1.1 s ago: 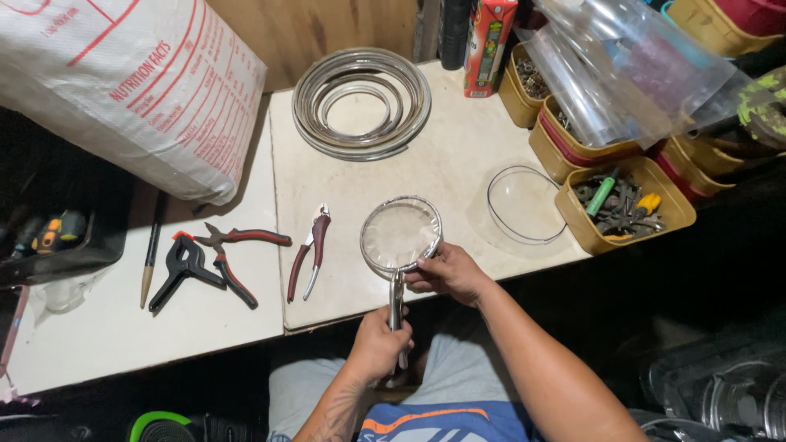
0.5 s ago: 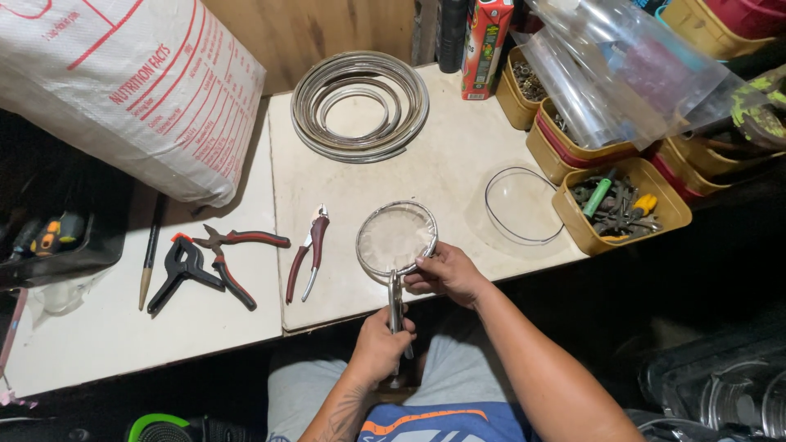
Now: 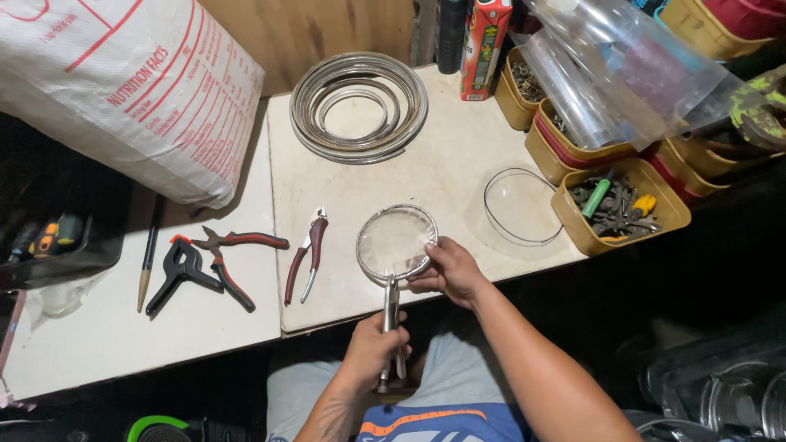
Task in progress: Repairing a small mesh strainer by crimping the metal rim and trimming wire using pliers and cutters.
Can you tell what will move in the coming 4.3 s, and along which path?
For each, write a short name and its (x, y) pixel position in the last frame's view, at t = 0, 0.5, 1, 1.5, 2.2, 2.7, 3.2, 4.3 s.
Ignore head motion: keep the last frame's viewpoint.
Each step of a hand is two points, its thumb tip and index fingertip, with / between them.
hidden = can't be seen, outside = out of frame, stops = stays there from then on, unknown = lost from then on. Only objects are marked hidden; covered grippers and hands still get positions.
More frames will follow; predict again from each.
small round mesh strainer with metal rim: (397, 243) (408, 231) (404, 233) stops
silver locking pliers: (391, 319) (306, 291) (391, 313) (390, 315) (392, 314) (391, 314) (394, 312) (397, 311)
left hand: (406, 336)/(406, 319) (296, 333)/(340, 284) (402, 359)/(403, 327) (397, 358)/(394, 302) (398, 351)/(398, 303) (400, 352)/(399, 303) (402, 353)/(405, 306) (409, 347)/(407, 307)

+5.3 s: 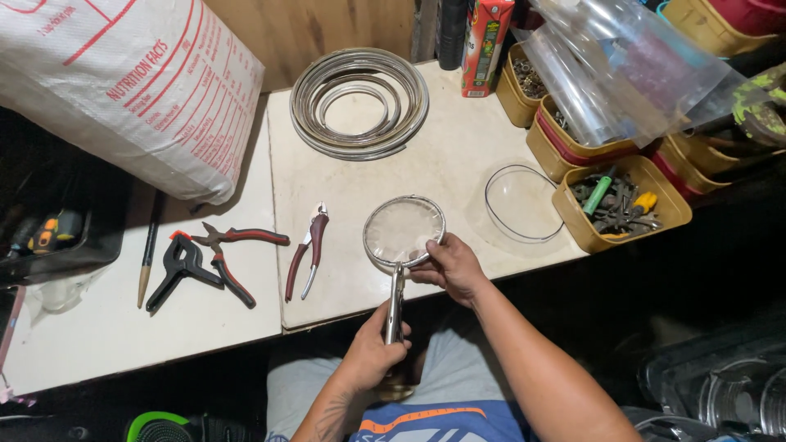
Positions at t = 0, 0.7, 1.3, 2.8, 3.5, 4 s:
right hand: (427, 242)/(428, 245) (425, 242)/(427, 246) (425, 246)/(422, 243) (419, 252)/(420, 249) stops

